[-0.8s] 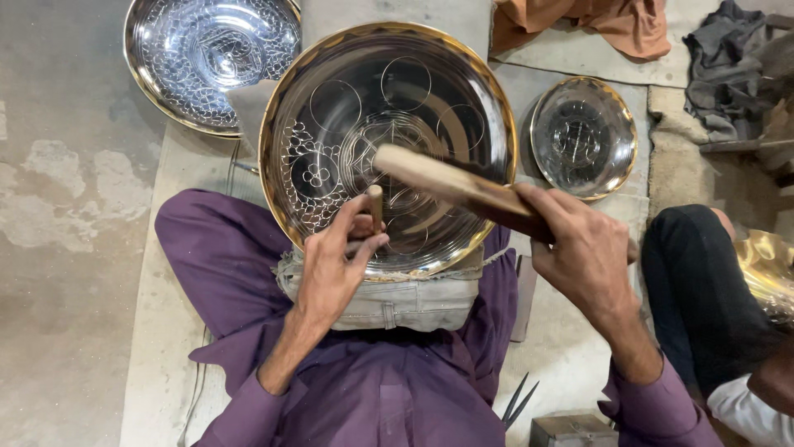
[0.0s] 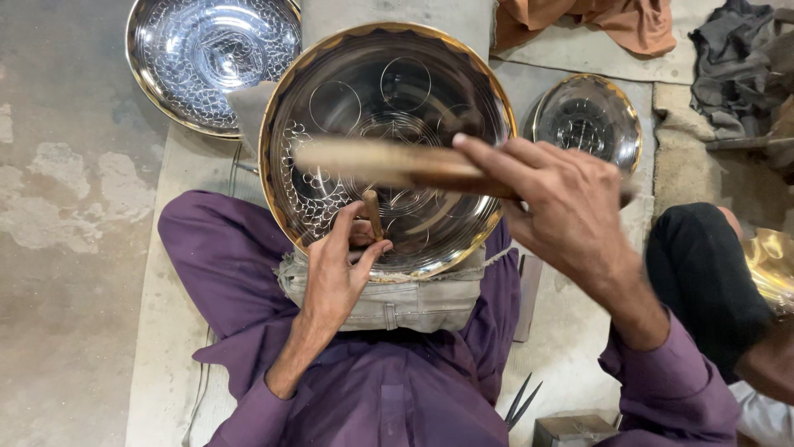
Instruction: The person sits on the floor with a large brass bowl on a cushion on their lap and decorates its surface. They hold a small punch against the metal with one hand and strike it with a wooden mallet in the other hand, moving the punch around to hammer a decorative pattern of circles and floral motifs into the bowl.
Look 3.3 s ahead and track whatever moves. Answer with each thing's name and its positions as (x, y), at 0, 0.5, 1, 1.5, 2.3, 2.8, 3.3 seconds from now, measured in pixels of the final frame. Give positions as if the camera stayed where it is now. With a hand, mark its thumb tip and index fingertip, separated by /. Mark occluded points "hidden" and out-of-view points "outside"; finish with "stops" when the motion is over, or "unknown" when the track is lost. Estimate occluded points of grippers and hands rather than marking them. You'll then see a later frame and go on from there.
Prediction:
wooden mallet: (457, 171) (478, 177) (499, 211) (506, 261) (503, 272) (505, 241) (506, 234)
small metal punch: (373, 216) (384, 208) (414, 215) (426, 228) (431, 245) (421, 228) (409, 219)
left hand: (388, 244)/(366, 201) (395, 241)/(381, 197) (400, 247)/(413, 203) (405, 249)/(433, 210) (397, 257)/(434, 231) (399, 250)/(415, 209) (394, 245)/(401, 205)
right hand: (503, 183)/(471, 139) (530, 198)/(488, 150) (545, 251)/(527, 201) (531, 305)/(534, 260) (520, 298)/(522, 267) (535, 271)/(529, 235) (541, 273)/(520, 219)

